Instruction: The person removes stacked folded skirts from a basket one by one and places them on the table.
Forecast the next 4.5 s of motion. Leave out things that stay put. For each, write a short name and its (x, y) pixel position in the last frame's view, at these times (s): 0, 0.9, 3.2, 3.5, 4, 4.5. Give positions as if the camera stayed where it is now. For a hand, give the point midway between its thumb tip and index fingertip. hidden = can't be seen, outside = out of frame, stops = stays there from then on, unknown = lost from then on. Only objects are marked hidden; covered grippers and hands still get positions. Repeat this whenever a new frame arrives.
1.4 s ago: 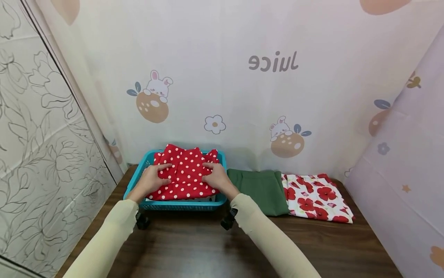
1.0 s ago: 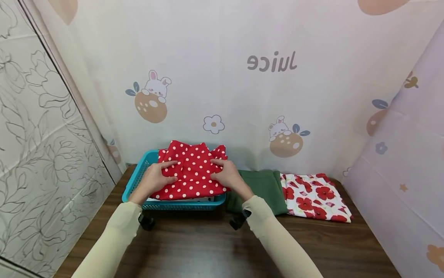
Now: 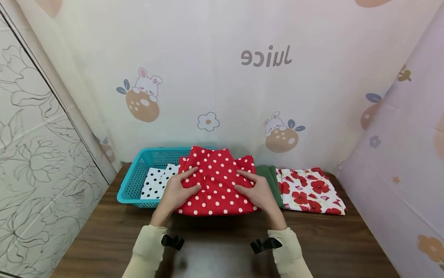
red skirt with white polka dots: (216, 183) (279, 224) (331, 245) stops
left hand: (205, 178) (266, 214) (293, 220) (290, 213) (276, 196) (239, 180)
right hand: (243, 180) (307, 222) (368, 232) (357, 216) (319, 198) (275, 185)

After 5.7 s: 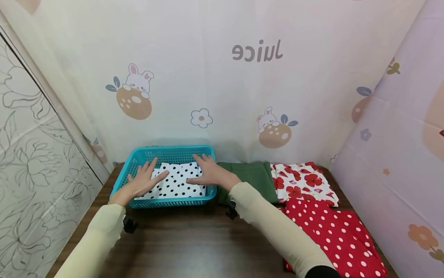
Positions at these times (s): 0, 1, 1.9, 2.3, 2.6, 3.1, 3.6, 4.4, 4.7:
left hand: (167, 165) (161, 172) (155, 175) (156, 175) (159, 175) (155, 174) (156, 171) (166, 186) (162, 186)
right hand: (196, 168) (193, 179) (190, 180) (191, 179) (190, 179) (190, 179) (190, 179) (191, 180) (193, 182)

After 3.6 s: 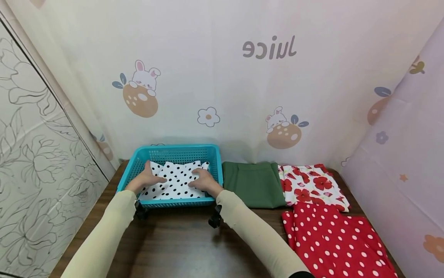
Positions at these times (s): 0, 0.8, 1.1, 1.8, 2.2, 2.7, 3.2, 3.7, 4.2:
white skirt with black polka dots: (177, 181) (177, 183) (177, 183) (177, 173) (180, 171) (201, 182) (223, 219) (246, 250) (248, 244)
left hand: (162, 170) (172, 186) (167, 185) (166, 171) (171, 165) (188, 175) (209, 211) (231, 251) (234, 239)
right hand: (195, 179) (197, 180) (199, 182) (200, 170) (206, 163) (228, 172) (255, 210) (273, 245) (276, 236)

